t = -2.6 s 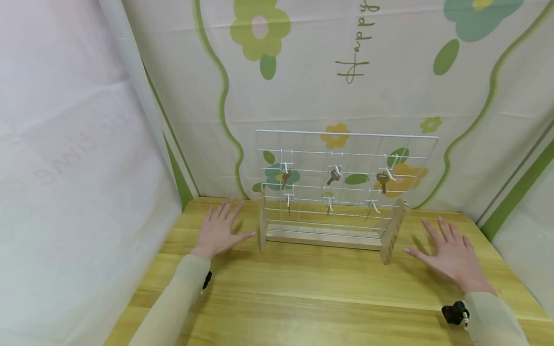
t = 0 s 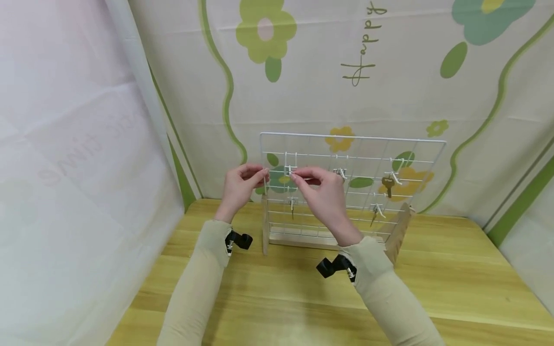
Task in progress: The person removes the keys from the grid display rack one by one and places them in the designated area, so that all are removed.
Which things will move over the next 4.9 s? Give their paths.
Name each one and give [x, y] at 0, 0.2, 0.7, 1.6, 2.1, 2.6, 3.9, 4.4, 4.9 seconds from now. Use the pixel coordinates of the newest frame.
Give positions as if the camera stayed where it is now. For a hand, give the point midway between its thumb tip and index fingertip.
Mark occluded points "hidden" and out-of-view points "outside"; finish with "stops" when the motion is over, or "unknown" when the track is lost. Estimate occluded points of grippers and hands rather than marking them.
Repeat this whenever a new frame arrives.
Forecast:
silver key: [289, 185] [295, 188] [294, 221] [278, 291] [276, 286] stops
right hand: [292, 176] [293, 177] [295, 209] [276, 283] [274, 275] [302, 231] [342, 178] [340, 177] [338, 175]

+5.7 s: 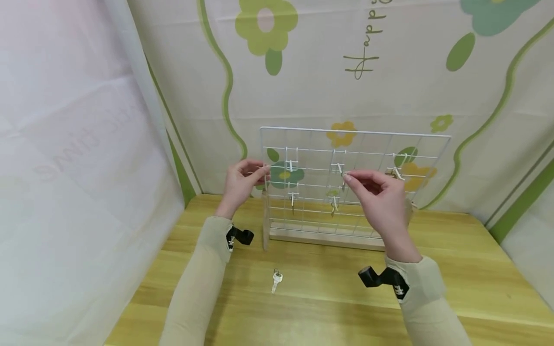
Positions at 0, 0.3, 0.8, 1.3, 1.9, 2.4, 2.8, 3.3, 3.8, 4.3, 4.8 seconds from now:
silver key: [343, 185] [343, 196] [319, 248] [301, 277] [302, 280] stops
right hand: [348, 177] [348, 188] [320, 240] [303, 270] [303, 275] [302, 278] [328, 243] [403, 182] [393, 177] [394, 177] [388, 179]

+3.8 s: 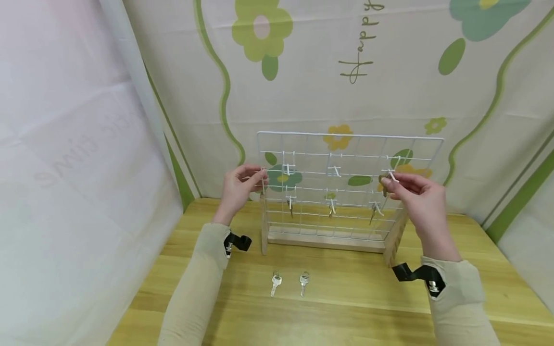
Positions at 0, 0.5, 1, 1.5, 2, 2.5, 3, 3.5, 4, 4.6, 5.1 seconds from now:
silver key: [384, 185] [382, 185] [380, 184] [379, 185] [385, 186] [384, 187] [403, 202] [347, 257] [323, 282] stops
right hand: [389, 179] [389, 179] [384, 181] [382, 179] [393, 176] [394, 178] [408, 196] [350, 248] [320, 273] [320, 271] [301, 230]

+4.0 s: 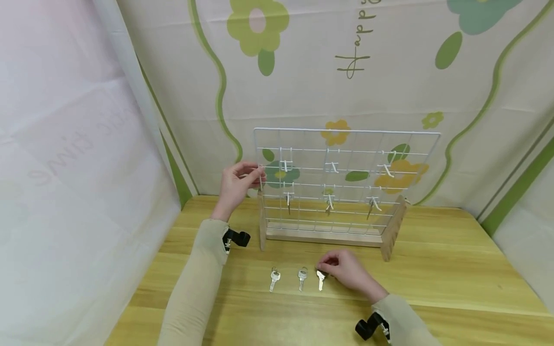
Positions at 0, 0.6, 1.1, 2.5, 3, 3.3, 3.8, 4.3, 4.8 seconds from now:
silver key: [289, 206] [289, 206] [289, 206] [289, 221] [323, 243] [347, 254] [348, 277] stops
right hand: [318, 269] [318, 267] [300, 226] [293, 215] [328, 236] [350, 251] [348, 270] [344, 271] [347, 264]

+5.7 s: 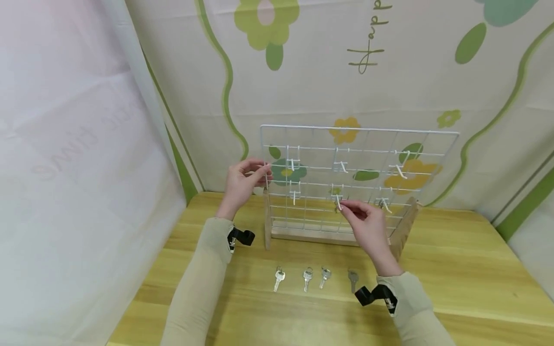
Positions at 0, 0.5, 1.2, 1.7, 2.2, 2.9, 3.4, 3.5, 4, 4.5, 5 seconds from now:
silver key: [338, 207] [347, 222] [372, 258] [379, 282] stops
silver key: [380, 212] [380, 212] [380, 212] [380, 212] [380, 212] [380, 212] [380, 212] [380, 212] [380, 213] [394, 227] [413, 240]
right hand: [342, 206] [351, 219] [375, 252] [381, 275] [380, 276] [381, 272] [392, 217] [390, 213] [392, 208] [403, 223] [426, 233]

